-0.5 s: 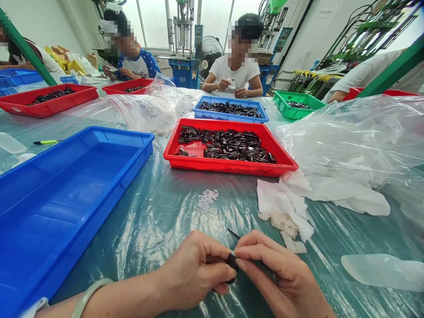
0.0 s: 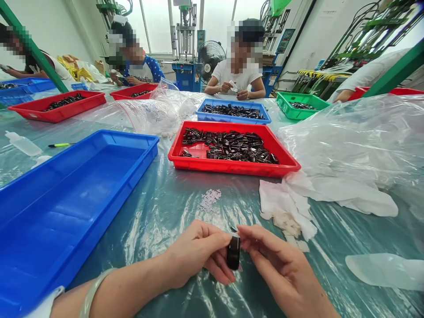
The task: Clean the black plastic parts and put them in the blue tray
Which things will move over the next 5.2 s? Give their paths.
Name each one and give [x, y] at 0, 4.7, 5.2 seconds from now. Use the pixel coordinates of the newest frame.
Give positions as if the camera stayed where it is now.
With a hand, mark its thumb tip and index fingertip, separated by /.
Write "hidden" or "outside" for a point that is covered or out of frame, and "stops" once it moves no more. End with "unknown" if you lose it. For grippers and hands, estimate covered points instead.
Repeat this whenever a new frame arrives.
handful of black plastic parts: hidden [276, 156] [266, 150]
left hand: [237, 237]/[239, 261] [276, 160]/[273, 156] [269, 152]/[265, 149]

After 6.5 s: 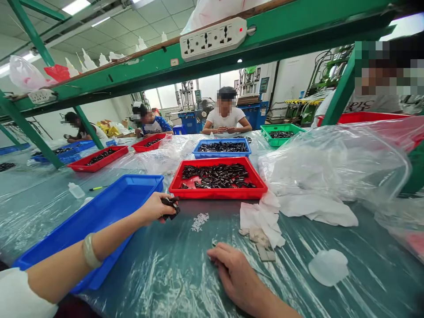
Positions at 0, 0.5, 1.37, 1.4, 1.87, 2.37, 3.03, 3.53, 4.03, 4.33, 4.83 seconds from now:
handful of black plastic parts: [170, 208] [176, 225] [178, 229] [177, 230] [172, 228] stops
glossy black plastic part: hidden hidden hidden hidden [175, 247] [205, 243] [212, 254] [214, 259] [214, 263] [213, 270] [211, 274]
translucent squeeze bottle: [329, 267] [329, 267] [329, 267] [329, 267] [329, 267] [329, 267] [329, 267] [329, 267] [304, 253] [244, 242] [234, 255]
white tissue: [262, 221] [262, 219] [247, 217] stops
left hand: [179, 204]/[178, 205] [180, 235]/[180, 213] [178, 232]/[178, 210] [177, 230]/[178, 210] [170, 248]/[175, 250] [208, 238]/[210, 250] [211, 233]/[216, 257] [212, 237]/[218, 263] [216, 258]/[223, 271] [213, 275]/[222, 280] [213, 277]/[221, 286]
right hand: [224, 264]/[208, 263] [227, 240]/[226, 232] [236, 233]/[230, 222] [239, 233]/[232, 222] [237, 234]/[232, 229] [236, 237]/[227, 231] [233, 241]/[222, 236] [335, 256]/[370, 232] [288, 253]/[290, 242] [250, 241]/[234, 224] [249, 249]/[226, 235]

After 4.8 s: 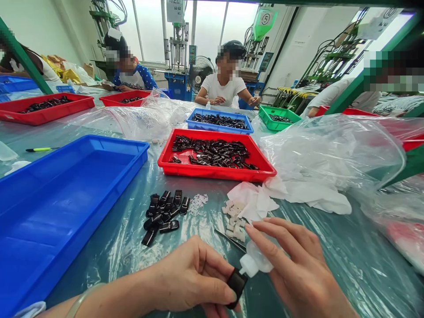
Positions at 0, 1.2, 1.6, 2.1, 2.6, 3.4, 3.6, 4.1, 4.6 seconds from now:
glossy black plastic part: [235, 288] [237, 301] [236, 302] [236, 303] [236, 303] [238, 303] [239, 304] [237, 299] [229, 271]
translucent squeeze bottle: [260, 256] [261, 274] [264, 277] [264, 277] [260, 271] [259, 265] [273, 266] [323, 247] [324, 248]
left hand: [242, 296]/[251, 307] [237, 314]/outside [238, 316]/outside [238, 316]/outside [242, 315]/outside [242, 317]/outside outside/[249, 305] outside/[248, 300] [240, 282]/[236, 281]
right hand: [277, 248]/[246, 230] [274, 265]/[247, 247] [279, 272]/[251, 253] [278, 274]/[249, 254] [278, 274]/[246, 252] [270, 253]/[244, 243] [285, 252]/[260, 238] [303, 242]/[303, 233] unknown

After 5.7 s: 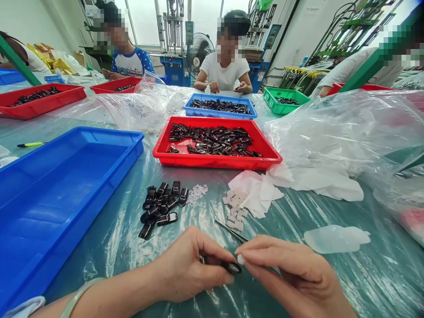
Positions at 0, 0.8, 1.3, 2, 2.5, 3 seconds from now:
glossy black plastic part: [231, 267] [221, 262] [220, 262] [224, 262] stops
small white pad: [240, 260] [228, 260] stops
left hand: [235, 282]/[244, 275] [230, 275]/[243, 279] [226, 275]/[227, 289] [227, 274]/[219, 281] [224, 275]/[218, 282] [226, 274]/[236, 278]
right hand: [250, 263]/[237, 262] [245, 274]/[223, 263] [243, 275]/[221, 267] [214, 211]/[206, 216] [203, 206]/[206, 212] [236, 257]/[236, 268]

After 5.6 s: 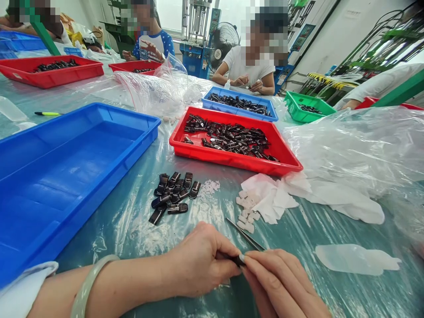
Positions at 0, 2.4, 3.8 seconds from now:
glossy black plastic part: [235, 261] [71, 187] [71, 187]
glossy black plastic part: hidden [185, 210] [246, 266]
left hand: [233, 270]/[231, 285] [173, 207]/[174, 217] [260, 242]/[254, 258]
right hand: [252, 272]/[241, 263] [259, 262]/[251, 246] [241, 287]/[237, 274]

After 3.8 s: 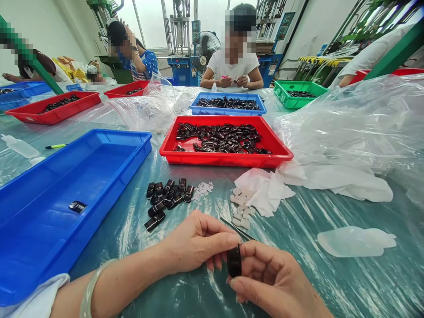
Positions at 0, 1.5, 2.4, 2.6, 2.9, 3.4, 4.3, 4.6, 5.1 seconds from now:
glossy black plastic part: [234, 261] [228, 250] [240, 283] [241, 285] [241, 287] [241, 291] stops
translucent squeeze bottle: [355, 241] [355, 241] [280, 258] [277, 261] [274, 263] [278, 270] [278, 268] [274, 266] [272, 259]
left hand: [243, 235]/[244, 252] [242, 239]/[235, 250] [250, 302]/[252, 296] [249, 304]/[250, 302] [248, 305]/[247, 307] [249, 308]/[252, 305] outside/[256, 309] outside/[254, 311] outside/[253, 314]
right hand: [231, 282]/[228, 270] [394, 252]/outside [301, 255]/[269, 236] [302, 261]/[269, 244] [305, 267]/[264, 248] [305, 268]/[268, 252] [312, 275]/[267, 256] [310, 274]/[264, 252] [294, 255]/[262, 247]

